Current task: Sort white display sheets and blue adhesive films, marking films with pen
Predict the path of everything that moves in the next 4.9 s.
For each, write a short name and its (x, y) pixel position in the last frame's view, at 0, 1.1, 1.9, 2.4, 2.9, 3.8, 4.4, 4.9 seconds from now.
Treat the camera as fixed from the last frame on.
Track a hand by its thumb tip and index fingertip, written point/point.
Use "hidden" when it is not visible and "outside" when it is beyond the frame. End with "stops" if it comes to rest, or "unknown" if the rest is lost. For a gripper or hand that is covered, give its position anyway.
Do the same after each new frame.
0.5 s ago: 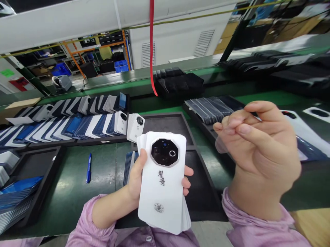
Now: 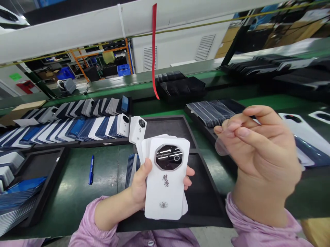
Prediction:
stack of white phone back covers: (164, 178) (166, 180) (156, 169) (140, 154) (150, 166) (152, 178) (153, 182) (152, 183)
white phone back cover: (166, 179) (168, 181) (164, 165) (186, 176) (192, 189) stops
white phone back cover: hidden hidden hidden (141, 153) (154, 166) (156, 178) (155, 182) (154, 182)
clear lens protective film: (222, 146) (174, 153) (174, 140) (182, 158) hidden hidden hidden hidden
clear lens protective film: hidden hidden hidden hidden (161, 145) (185, 138) (202, 133) (201, 134)
left hand: (147, 157)/(186, 167) (156, 147)/(184, 165) (169, 162)/(171, 154) (132, 129)/(145, 134) (158, 156)/(173, 154) (147, 162)/(181, 166) (137, 169)/(186, 171) (138, 169)/(186, 169)
right hand: (230, 130)/(245, 114) (175, 145)/(180, 133) (171, 140)/(174, 132) (178, 162)/(183, 154) (181, 137)/(179, 139) unknown

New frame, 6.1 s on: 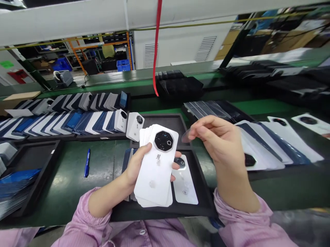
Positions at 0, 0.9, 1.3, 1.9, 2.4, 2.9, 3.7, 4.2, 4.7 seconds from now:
stack of white phone back covers: (154, 167) (158, 167) (157, 167) (155, 166) (156, 159) (143, 147) (157, 172) (158, 173) (157, 171)
white phone back cover: (157, 167) (161, 168) (161, 168) (160, 167) (164, 162) (191, 161) (185, 186) stops
clear lens protective film: (187, 136) (173, 146) (173, 147) (171, 147) (170, 143) (192, 148) hidden hidden hidden
left hand: (152, 141)/(176, 151) (163, 146)/(179, 153) (163, 146)/(180, 153) (162, 147)/(178, 152) (169, 155)/(170, 147) (143, 130)/(153, 131) (164, 150)/(176, 163) (167, 156)/(177, 164) (154, 149)/(173, 163)
right hand: (194, 126)/(194, 128) (178, 138)/(177, 137) (178, 139)/(177, 140) (172, 141)/(169, 140) (168, 144)/(168, 135) (189, 151)/(192, 145) (172, 143)/(171, 145) (175, 147)/(179, 150) (176, 154)/(176, 162)

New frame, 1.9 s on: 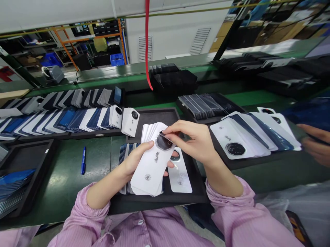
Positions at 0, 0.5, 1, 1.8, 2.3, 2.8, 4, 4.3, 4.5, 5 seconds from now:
stack of white phone back covers: (150, 159) (151, 153) (137, 142) (152, 165) (153, 166) (151, 164) (143, 167) (148, 162) (150, 164) (147, 170)
white phone back cover: (154, 160) (155, 155) (184, 153) (179, 177) stops
clear lens protective film: (164, 141) (164, 136) (186, 140) hidden hidden hidden hidden hidden hidden hidden
clear lens protective film: hidden hidden hidden (163, 145) (165, 147) (160, 143) (190, 126) (191, 136) (192, 149) (196, 182)
left hand: (156, 141)/(172, 145) (163, 148)/(164, 141) (136, 125)/(147, 126) (158, 144)/(170, 156) (160, 149)/(171, 157) (147, 143)/(167, 156) (128, 147)/(169, 153) (138, 145)/(169, 156) (140, 147)/(170, 155) (129, 146)/(174, 160)
right hand: (165, 135)/(163, 134) (162, 138)/(162, 128) (183, 143)/(186, 138) (165, 136)/(164, 139) (168, 140)/(172, 142) (169, 147)/(169, 154) (198, 121)/(200, 116) (184, 162)/(167, 145) (175, 167)/(148, 157) (204, 165)/(184, 161)

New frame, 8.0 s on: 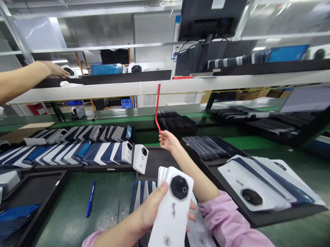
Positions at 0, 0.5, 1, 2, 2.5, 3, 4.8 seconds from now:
stack of white phone back covers: (172, 209) (173, 205) (174, 192) (168, 202) (168, 207) (169, 215) (178, 171)
red tape strip: (157, 108) (165, 117) (168, 111) (162, 109) (159, 111) hidden (220, 148)
left hand: (168, 177)/(195, 208) (167, 177)/(194, 212) (163, 175)/(192, 204) (157, 176)/(176, 180) (160, 179)/(179, 193) (163, 183)/(182, 194) (178, 158)/(175, 157)
right hand: (160, 130)/(158, 132) (168, 129)/(166, 131) (174, 126)/(175, 130) (163, 126)/(161, 127) (156, 124)/(155, 125) unknown

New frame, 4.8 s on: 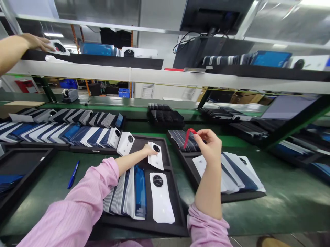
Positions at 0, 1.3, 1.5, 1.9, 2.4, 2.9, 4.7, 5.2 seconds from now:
stack of white phone back covers: (155, 156) (167, 154) (167, 154) (167, 154) (167, 154) (167, 154) (154, 143) (137, 144)
red tape strip: (188, 136) (163, 139) (167, 142) (162, 136) (156, 113) (145, 109) (147, 100) (147, 100)
tiny red sticker: hidden hidden hidden (184, 133) (180, 133) (183, 133) (153, 142) (144, 148)
left hand: (160, 146)/(157, 145) (173, 139)/(173, 141) (174, 139)/(175, 142) (173, 129)/(175, 132) (155, 90)/(147, 86) (149, 82)/(139, 81) (147, 144)/(142, 127) (141, 148)/(143, 148)
right hand: (194, 135)/(196, 137) (178, 141)/(176, 144) (175, 143)/(177, 145) (188, 133)/(188, 135) (182, 133)/(184, 136) (186, 133)/(187, 136) (156, 142)/(152, 143) (146, 147)/(141, 150)

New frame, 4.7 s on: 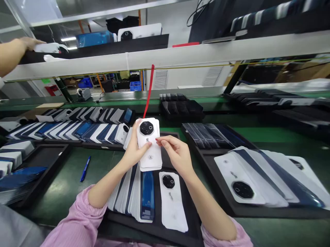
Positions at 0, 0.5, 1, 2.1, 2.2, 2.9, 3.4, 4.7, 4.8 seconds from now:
stack of white phone back covers: (150, 144) (133, 145) (130, 143) (132, 146) (133, 146) (134, 159) (136, 159) (141, 163) (141, 164)
tiny red sticker: (157, 140) (147, 147) (145, 147) (146, 147) (147, 148) (152, 153) (154, 158) (150, 154) (150, 155)
left hand: (151, 142)/(145, 123) (144, 147)/(146, 147) (142, 146)/(145, 148) (144, 147)/(146, 149) (145, 148)/(146, 149) (151, 164)/(135, 133) (152, 169)/(134, 134) (155, 172)/(144, 138) (155, 172)/(146, 140)
right hand: (160, 140)/(156, 141) (149, 146)/(144, 149) (147, 147)/(145, 148) (147, 150)/(147, 147) (148, 150)/(147, 149) (154, 154)/(152, 155) (156, 156)/(153, 158) (152, 153)/(150, 155) (152, 153)/(151, 156)

